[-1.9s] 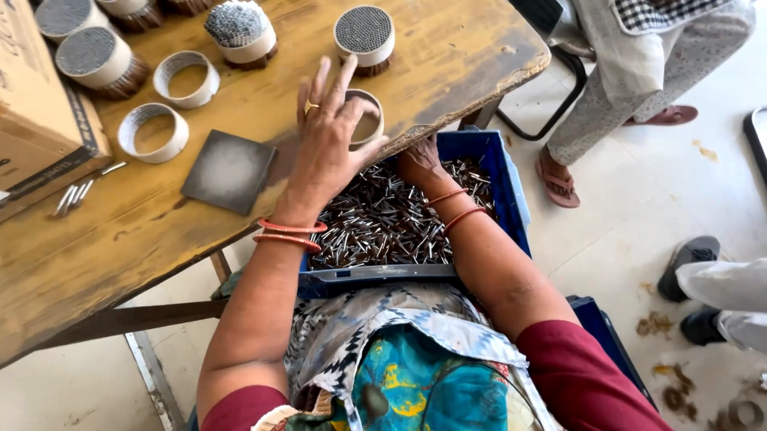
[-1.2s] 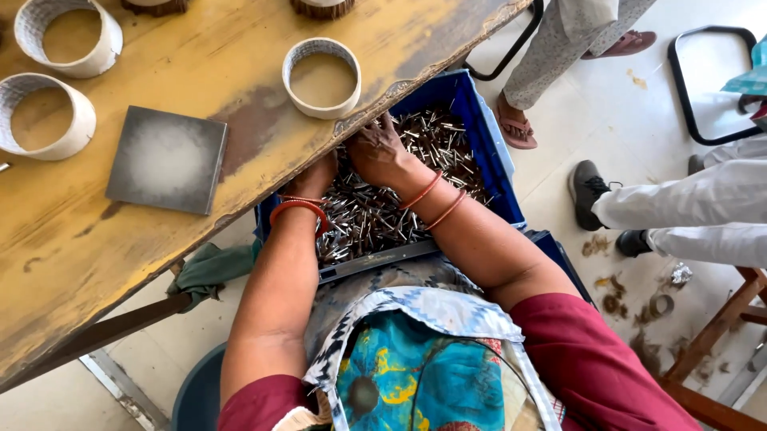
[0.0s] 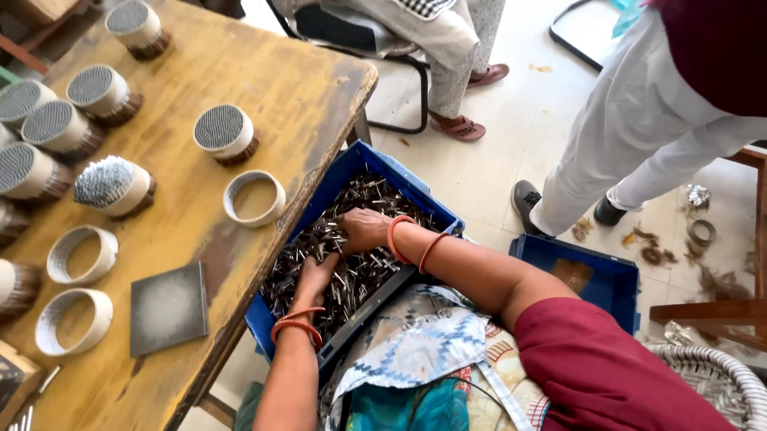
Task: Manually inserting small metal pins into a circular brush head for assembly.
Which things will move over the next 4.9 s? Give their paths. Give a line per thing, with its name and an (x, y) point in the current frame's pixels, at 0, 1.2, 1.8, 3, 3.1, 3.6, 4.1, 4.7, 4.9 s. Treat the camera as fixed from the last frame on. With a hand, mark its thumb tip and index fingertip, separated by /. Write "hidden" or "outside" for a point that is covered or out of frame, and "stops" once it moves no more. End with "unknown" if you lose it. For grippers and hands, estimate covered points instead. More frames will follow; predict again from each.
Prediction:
bunch of bristle-tipped metal pins: (324, 243) (343, 245) (343, 254) (331, 262) (319, 259) (336, 260) (333, 251) (319, 242) (330, 250)
left hand: (338, 255)/(333, 254) (333, 232)/(348, 234) (359, 266)/(356, 250) (319, 240)/(338, 237) (332, 241)/(340, 242) (349, 246)/(349, 239) (352, 249)/(338, 232) (338, 240)/(336, 232) (353, 252)/(347, 236)
right hand: (346, 251)/(348, 234) (349, 230)/(344, 222) (342, 265)/(329, 250) (338, 258)/(329, 251) (335, 262)/(329, 254) (342, 241)/(332, 235) (327, 262)/(313, 239) (329, 254)/(322, 236) (334, 262)/(318, 246)

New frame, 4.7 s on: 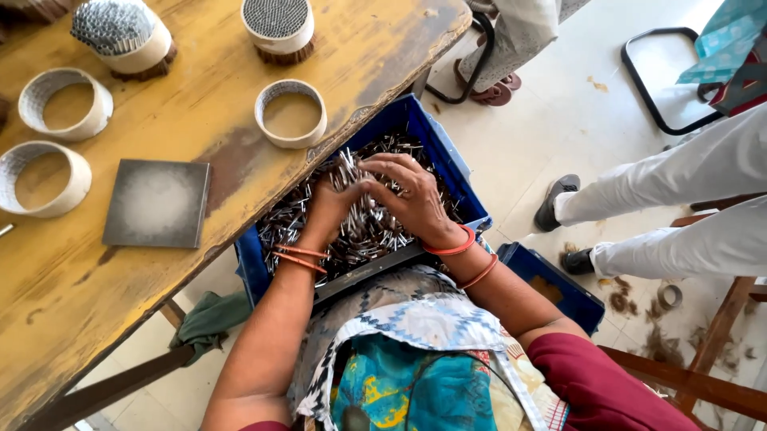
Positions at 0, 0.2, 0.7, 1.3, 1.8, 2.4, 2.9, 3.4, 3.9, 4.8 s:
bunch of bristle-tipped metal pins: (349, 175) (355, 187) (349, 185) (365, 183) (358, 195) (338, 194) (360, 185) (346, 192) (352, 191) (341, 184)
left hand: (365, 180)/(362, 170) (371, 197)/(369, 179) (363, 167)/(373, 166) (380, 195)/(371, 183) (350, 160)/(369, 167) (333, 163)/(338, 167) (372, 195)/(364, 170) (336, 163)/(354, 167) (367, 200)/(363, 179) (362, 189)/(366, 176)
right hand: (362, 191)/(362, 169) (362, 201)/(353, 178) (362, 205)/(355, 196) (365, 197)/(353, 175) (380, 191)/(367, 177) (363, 228)/(348, 221) (365, 196)/(367, 160) (371, 186)/(360, 176) (350, 221)/(346, 160) (351, 220)/(343, 175)

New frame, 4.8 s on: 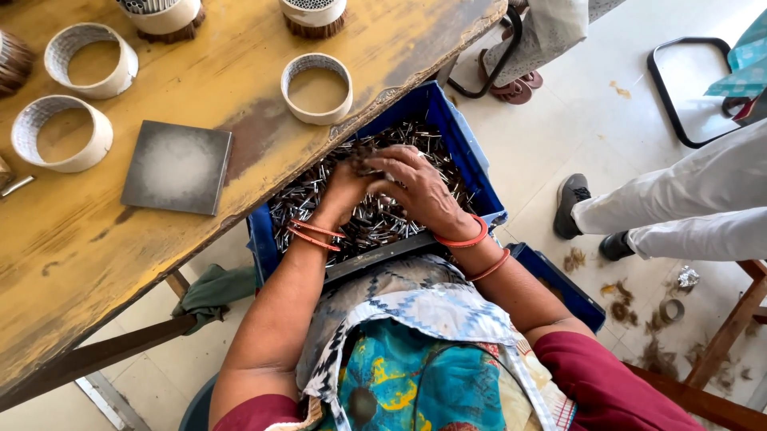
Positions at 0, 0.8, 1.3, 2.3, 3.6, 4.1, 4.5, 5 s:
bunch of bristle-tipped metal pins: (362, 164) (364, 162) (372, 172) (373, 176) (365, 169) (357, 166) (366, 166) (356, 165)
left hand: (381, 173)/(386, 161) (382, 169)/(381, 161) (376, 157)/(381, 156) (388, 191)/(389, 172) (385, 180)/(375, 164) (371, 164)/(368, 154) (379, 178)/(374, 169) (369, 155)/(375, 152)
right hand: (370, 200)/(368, 153) (379, 172)/(380, 154) (402, 164)/(395, 152) (360, 216)/(361, 142) (383, 174)/(378, 155) (374, 181)/(376, 166) (376, 194)/(365, 183) (375, 183)/(373, 164)

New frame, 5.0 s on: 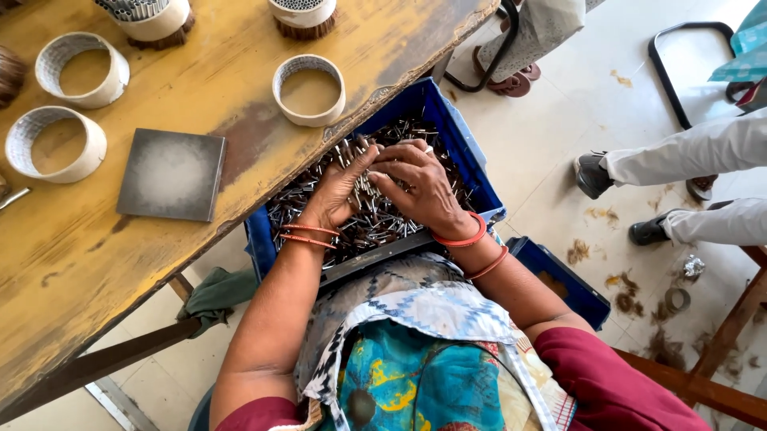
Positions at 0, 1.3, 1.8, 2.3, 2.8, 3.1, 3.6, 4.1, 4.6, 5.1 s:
bunch of bristle-tipped metal pins: (357, 163) (359, 156) (347, 179) (344, 161) (344, 175) (341, 165) (338, 171) (361, 194) (377, 173) (361, 170)
right hand: (376, 181)/(375, 162) (364, 180)/(354, 167) (359, 204)/(358, 157) (378, 181)/(364, 160) (347, 209)/(344, 139) (360, 173)/(359, 143) (354, 197)/(351, 173) (377, 271)/(373, 263) (379, 153)/(382, 133) (383, 159)/(375, 147)

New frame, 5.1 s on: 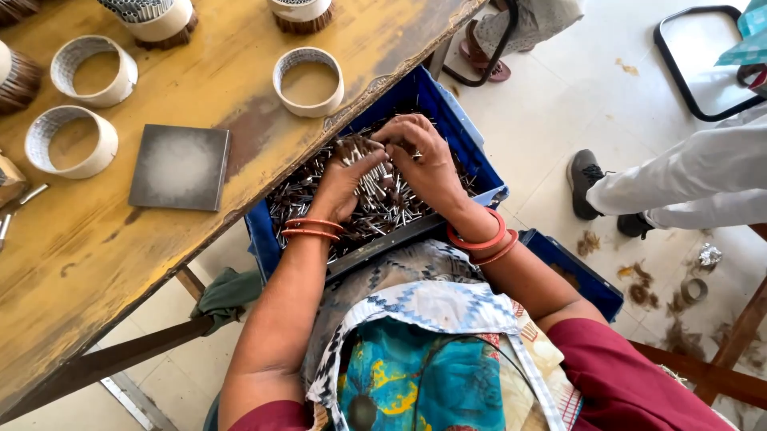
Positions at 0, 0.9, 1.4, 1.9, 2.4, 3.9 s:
bunch of bristle-tipped metal pins: (366, 165) (365, 162) (364, 161) (362, 150) (354, 161) (356, 161)
right hand: (387, 153)/(379, 141) (360, 205)/(356, 133) (390, 154)/(384, 143) (380, 158)/(377, 141) (371, 181)/(370, 158) (368, 191)/(357, 156)

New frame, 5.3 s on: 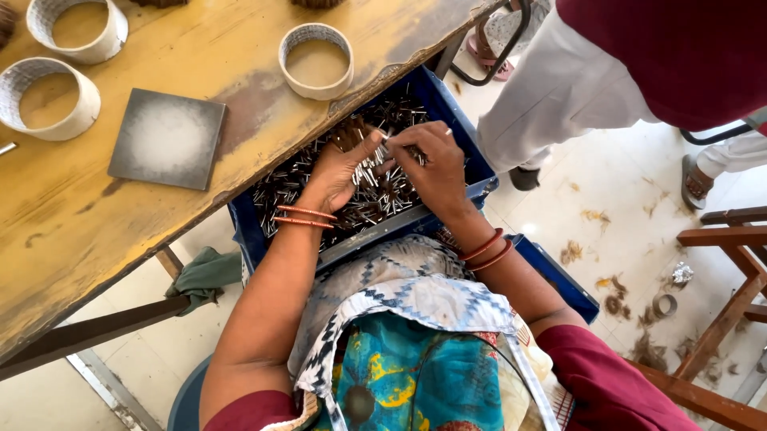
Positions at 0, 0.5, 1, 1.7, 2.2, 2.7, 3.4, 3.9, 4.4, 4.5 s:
left hand: (379, 140)/(377, 136) (392, 165)/(392, 143) (382, 144)/(382, 136) (368, 133)/(373, 133) (374, 132)/(379, 134) (388, 157)/(383, 141) (386, 143)/(386, 135) (393, 164)/(392, 145) (383, 142)/(382, 133) (383, 142)/(382, 134)
right hand: (396, 148)/(396, 141) (370, 182)/(369, 125) (394, 154)/(395, 143) (387, 169)/(379, 156) (376, 178)/(372, 160) (387, 158)/(387, 132) (399, 155)/(400, 145) (377, 176)/(383, 119) (391, 160)/(394, 149) (388, 163)/(390, 149)

